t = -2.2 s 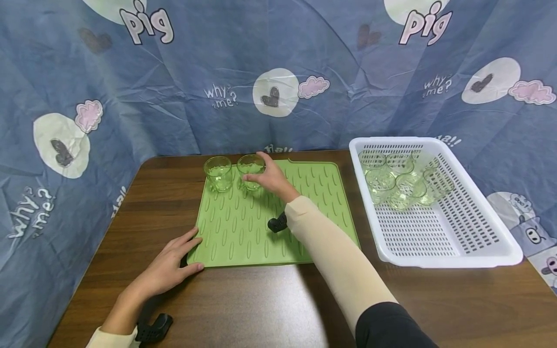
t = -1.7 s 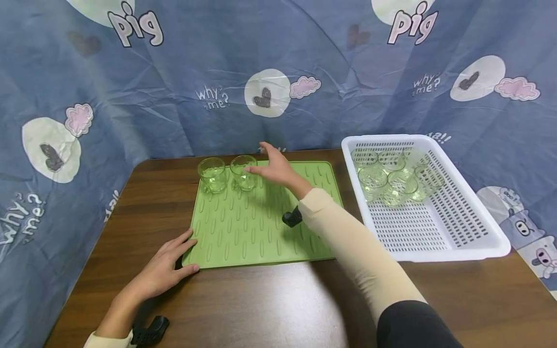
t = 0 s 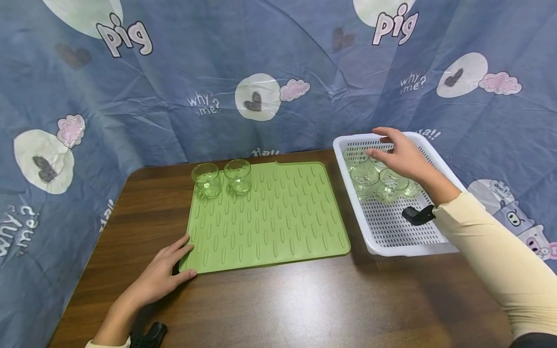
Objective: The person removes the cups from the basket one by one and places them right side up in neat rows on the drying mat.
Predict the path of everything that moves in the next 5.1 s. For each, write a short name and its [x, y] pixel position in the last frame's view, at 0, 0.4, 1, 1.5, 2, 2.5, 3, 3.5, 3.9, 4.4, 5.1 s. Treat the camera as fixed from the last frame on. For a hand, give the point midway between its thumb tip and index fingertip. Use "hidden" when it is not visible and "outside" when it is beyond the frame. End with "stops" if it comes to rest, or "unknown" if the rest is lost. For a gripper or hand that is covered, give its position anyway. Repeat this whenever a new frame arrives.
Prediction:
clear green glass cup: [391, 186] [391, 186] [391, 186] [391, 186] [389, 185] [390, 187] [390, 186] [391, 179] [392, 174] [391, 174] [397, 160]
right hand: [359, 141] [380, 144] [385, 166] [382, 178] [379, 182] [377, 183] [378, 182] [381, 175] [383, 167] [383, 169] [386, 155]

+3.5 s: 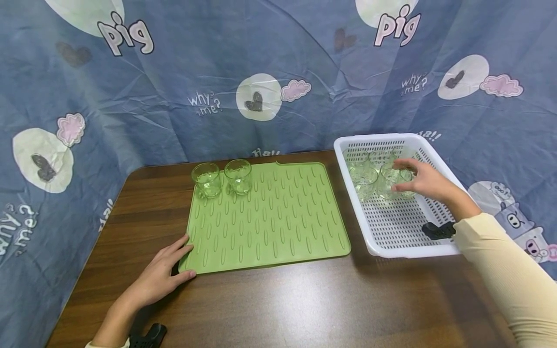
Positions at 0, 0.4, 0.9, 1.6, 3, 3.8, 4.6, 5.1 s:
clear green glass cup: [393, 180] [393, 175] [392, 175] [398, 161] [337, 155] [302, 150] [277, 158] [278, 164]
right hand: [382, 176] [384, 169] [384, 170] [387, 156] [326, 151] [290, 146] [266, 151] [267, 157]

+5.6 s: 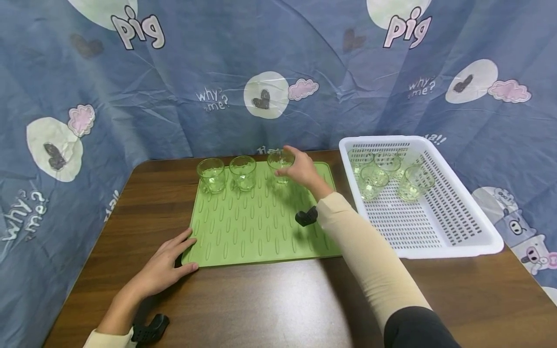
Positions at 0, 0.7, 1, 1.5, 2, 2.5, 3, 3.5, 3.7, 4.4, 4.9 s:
right hand: [271, 159] [270, 162] [270, 163] [271, 164] [272, 164] [285, 142] [310, 143] [344, 148] [357, 151] [369, 169] [368, 171]

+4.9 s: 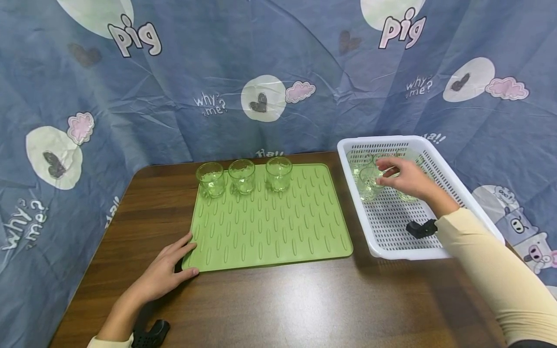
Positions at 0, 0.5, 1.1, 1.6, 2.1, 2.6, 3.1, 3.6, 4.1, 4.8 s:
clear green glass cup: [371, 183] [370, 183] [367, 182] [371, 185] [371, 186] [371, 186] [372, 184] [375, 171] [377, 158] [350, 148]
right hand: [367, 172] [366, 172] [364, 175] [359, 182] [359, 183] [360, 183] [360, 182] [364, 169] [366, 151] [341, 141]

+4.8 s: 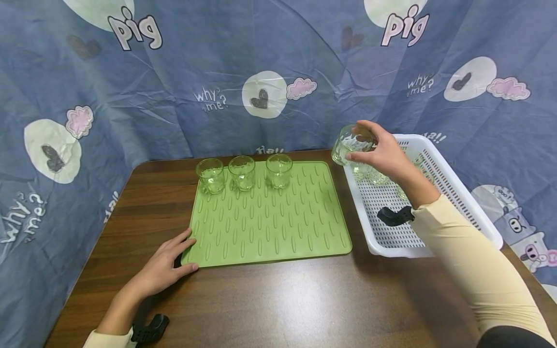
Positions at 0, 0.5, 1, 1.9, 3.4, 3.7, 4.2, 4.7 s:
clear green glass cup: [352, 145] [322, 143] [315, 147] [315, 164] stops
right hand: [342, 139] [312, 136] [306, 138] [307, 157] [306, 159] [305, 160] [308, 160] [310, 152]

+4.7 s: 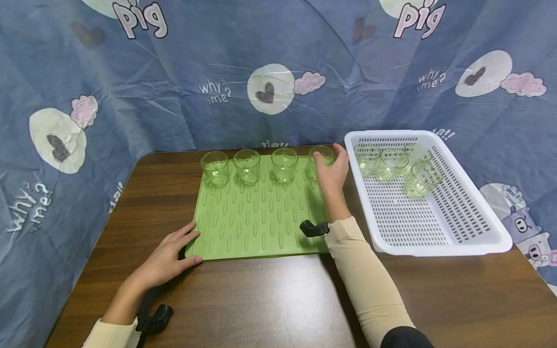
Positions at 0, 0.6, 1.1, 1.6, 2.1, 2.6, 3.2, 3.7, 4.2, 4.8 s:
right hand: [317, 147] [300, 151] [317, 158] [342, 155] [377, 135] [402, 140] [408, 157] [411, 163] [411, 167] [407, 172]

